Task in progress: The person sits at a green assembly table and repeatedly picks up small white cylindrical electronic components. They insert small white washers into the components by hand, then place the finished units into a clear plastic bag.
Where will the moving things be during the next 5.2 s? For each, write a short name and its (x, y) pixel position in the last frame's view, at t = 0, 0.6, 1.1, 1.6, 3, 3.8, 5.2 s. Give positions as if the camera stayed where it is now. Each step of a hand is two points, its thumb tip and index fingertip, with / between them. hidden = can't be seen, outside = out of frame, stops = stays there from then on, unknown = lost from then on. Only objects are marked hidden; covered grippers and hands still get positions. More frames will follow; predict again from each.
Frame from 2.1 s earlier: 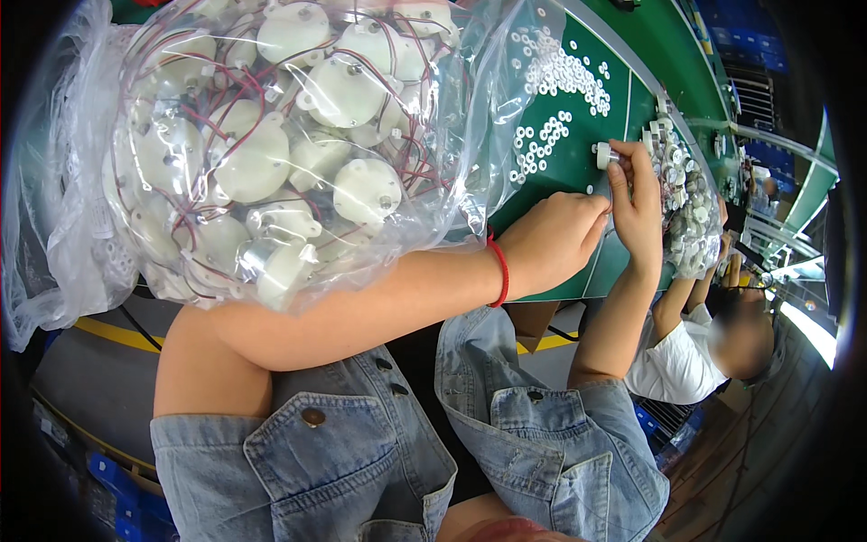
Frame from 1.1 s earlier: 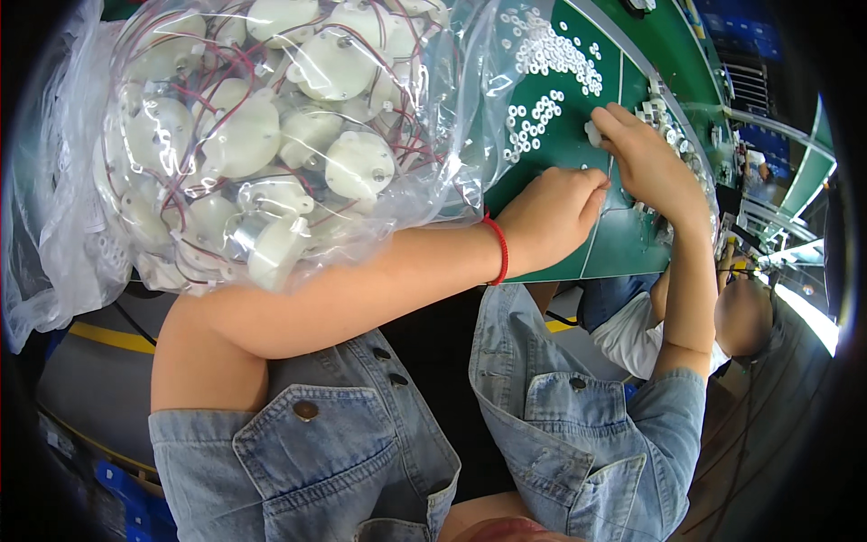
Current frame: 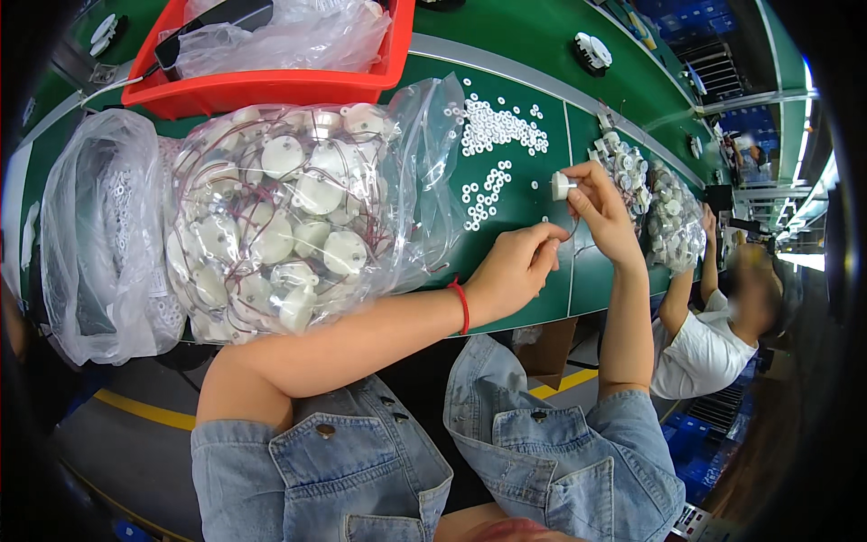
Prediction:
white cylindrical component with wires: (564, 186) (526, 176) (533, 163) (528, 160) (519, 161) (600, 206) hidden
left hand: (555, 246)/(565, 242) (550, 226)/(557, 238) (555, 223)/(560, 233) (554, 223)/(559, 232) (539, 210)/(547, 225) (541, 240)/(546, 245) (546, 278)/(544, 273)
right hand: (569, 190)/(563, 179) (528, 173)/(529, 165) (537, 163)/(534, 154) (531, 155)/(532, 152) (519, 158)/(529, 154) (622, 191)/(608, 202) (443, 183)/(427, 159)

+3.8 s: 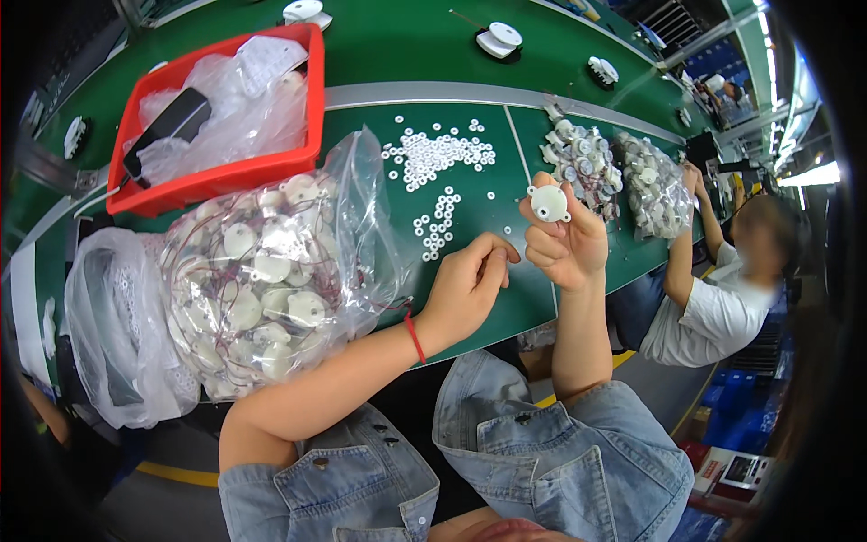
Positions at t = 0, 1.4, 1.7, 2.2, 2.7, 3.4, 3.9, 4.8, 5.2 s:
white cylindrical component with wires: hidden hidden hidden (351, 188) (366, 191) (523, 238) (515, 258) (500, 205) (490, 192)
left hand: (502, 252)/(511, 255) (519, 285)/(518, 281) (503, 250)/(505, 258) (512, 271)/(509, 271) (501, 256)/(505, 262) (506, 266)/(499, 212) (519, 264)/(518, 214) (538, 306)/(552, 287) (529, 280)/(538, 259)
right hand: (569, 182)/(554, 198) (389, 224)/(369, 207) (360, 203)/(348, 174) (378, 206)/(374, 190) (371, 210)/(364, 176) (521, 256)/(514, 221) (518, 270)/(514, 227) (517, 203)/(502, 185) (494, 189)/(496, 181)

